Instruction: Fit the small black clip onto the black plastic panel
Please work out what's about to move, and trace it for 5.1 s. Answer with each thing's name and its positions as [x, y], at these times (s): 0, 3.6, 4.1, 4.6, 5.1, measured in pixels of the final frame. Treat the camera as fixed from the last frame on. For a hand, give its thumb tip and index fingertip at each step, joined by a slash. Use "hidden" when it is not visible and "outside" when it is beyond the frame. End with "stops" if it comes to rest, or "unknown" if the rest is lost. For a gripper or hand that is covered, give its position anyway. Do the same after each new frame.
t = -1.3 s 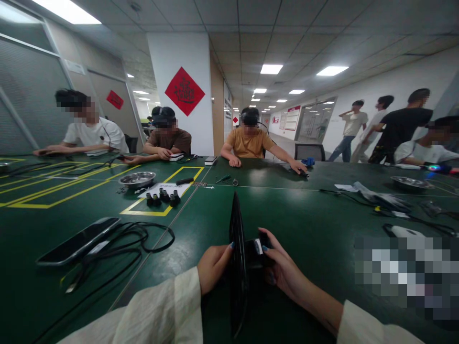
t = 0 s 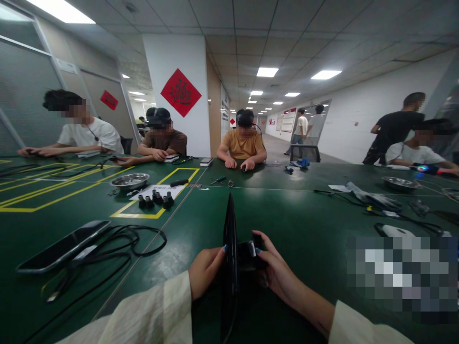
left hand: [227, 246]/[229, 267] [226, 249]/[230, 258] [226, 249]/[230, 259] [223, 248]/[231, 257] [221, 250]/[227, 247]

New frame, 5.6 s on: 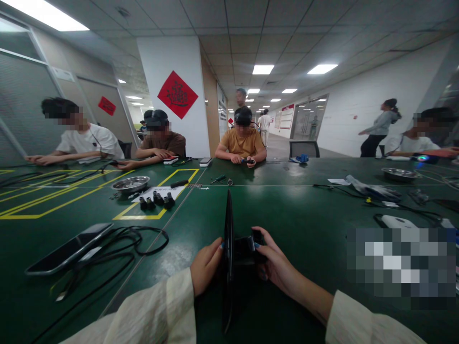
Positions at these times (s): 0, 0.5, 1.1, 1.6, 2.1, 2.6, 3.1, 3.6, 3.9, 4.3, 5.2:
left hand: [220, 247]/[225, 241] [220, 248]/[225, 242] [222, 247]/[228, 246] [226, 246]/[229, 253] unknown

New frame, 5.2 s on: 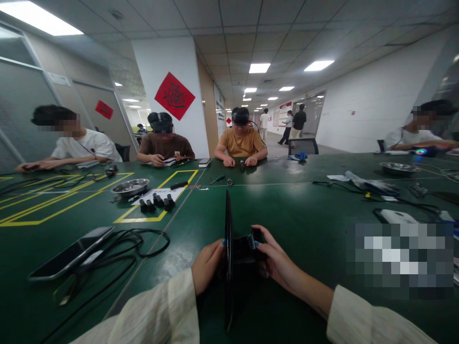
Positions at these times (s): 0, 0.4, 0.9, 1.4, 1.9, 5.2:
black plastic panel: hidden [229, 259] [230, 258] [229, 258] [229, 258] [220, 266]
small black clip: [247, 247] [248, 246] [248, 246] [249, 246] [249, 246] [259, 246]
right hand: [256, 243]/[253, 229] [256, 242]/[253, 228] [256, 243]/[253, 228] [256, 243]/[253, 229] [256, 243]/[253, 228] [246, 260]/[256, 230]

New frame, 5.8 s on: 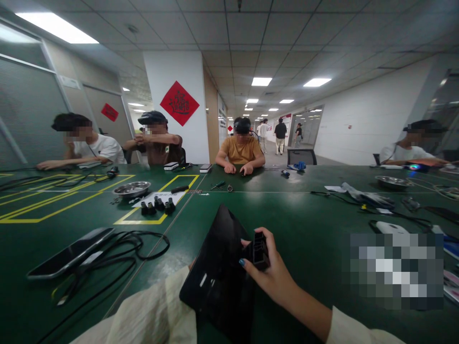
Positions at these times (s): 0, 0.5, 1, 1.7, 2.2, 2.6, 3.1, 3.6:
black plastic panel: [221, 274] [222, 264] [224, 270] [225, 274] [218, 277] [224, 272] [230, 250] [270, 218]
small black clip: [258, 248] [247, 235] [236, 238] [236, 242] [236, 246] [235, 250] [236, 228] [274, 207]
right hand: [246, 262]/[256, 232] [240, 251]/[243, 224] [232, 255]/[229, 226] [234, 263]/[225, 229] [219, 303]/[217, 238] outside/[178, 311] [210, 293]/[199, 280] [255, 237]/[248, 229]

